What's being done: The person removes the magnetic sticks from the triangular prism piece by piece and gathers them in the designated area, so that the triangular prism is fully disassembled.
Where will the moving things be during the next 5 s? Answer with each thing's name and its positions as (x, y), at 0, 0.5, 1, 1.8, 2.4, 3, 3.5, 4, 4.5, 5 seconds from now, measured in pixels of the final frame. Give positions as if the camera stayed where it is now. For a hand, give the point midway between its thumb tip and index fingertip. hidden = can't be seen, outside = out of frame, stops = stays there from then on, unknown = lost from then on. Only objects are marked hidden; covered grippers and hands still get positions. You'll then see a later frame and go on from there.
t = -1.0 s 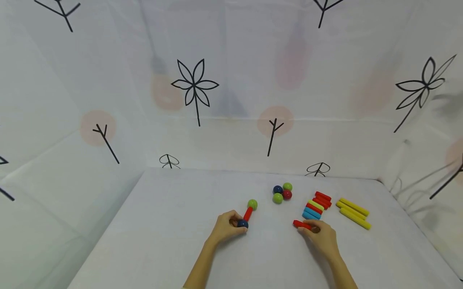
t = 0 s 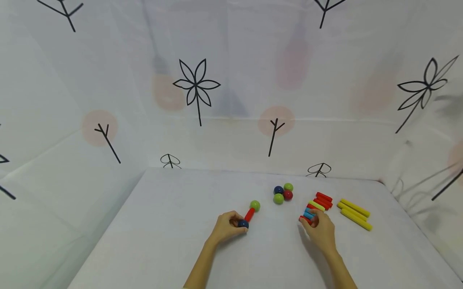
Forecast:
green magnetic ball: (255, 206) (263, 213) (264, 220) (264, 219) (265, 220) (267, 222) (265, 222) stops
right hand: (311, 217) (273, 216) (269, 221) (266, 222) stops

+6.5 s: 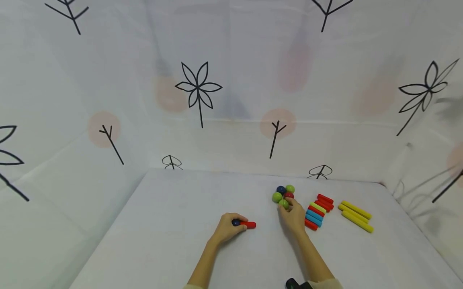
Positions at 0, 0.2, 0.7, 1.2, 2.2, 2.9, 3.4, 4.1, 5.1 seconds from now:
short red magnetic stick: (249, 225) (249, 225) (249, 225) (251, 222) (257, 223) (262, 223) (297, 222) (311, 229) hidden
green magnetic ball: (284, 205) (284, 204) (287, 203) (295, 215) stops
dark blue magnetic ball: (237, 222) (236, 222) (237, 222) (238, 221) (244, 222) stops
right hand: (290, 203) (290, 202) (281, 209) (261, 224) (265, 224) (268, 226) (303, 223) (318, 230) (295, 220)

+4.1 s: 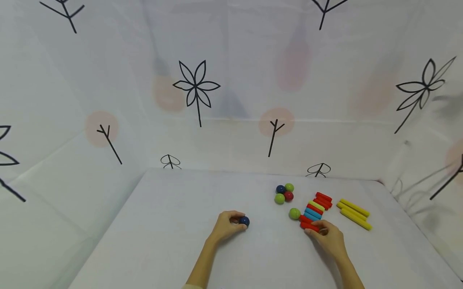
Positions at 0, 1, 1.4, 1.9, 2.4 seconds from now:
dark blue magnetic ball: (245, 222) (246, 220) (255, 213) (264, 204) (271, 199)
left hand: (252, 222) (254, 221) (263, 214) (272, 204) (279, 199)
right hand: (317, 228) (294, 219) (292, 220) (292, 221) (298, 220)

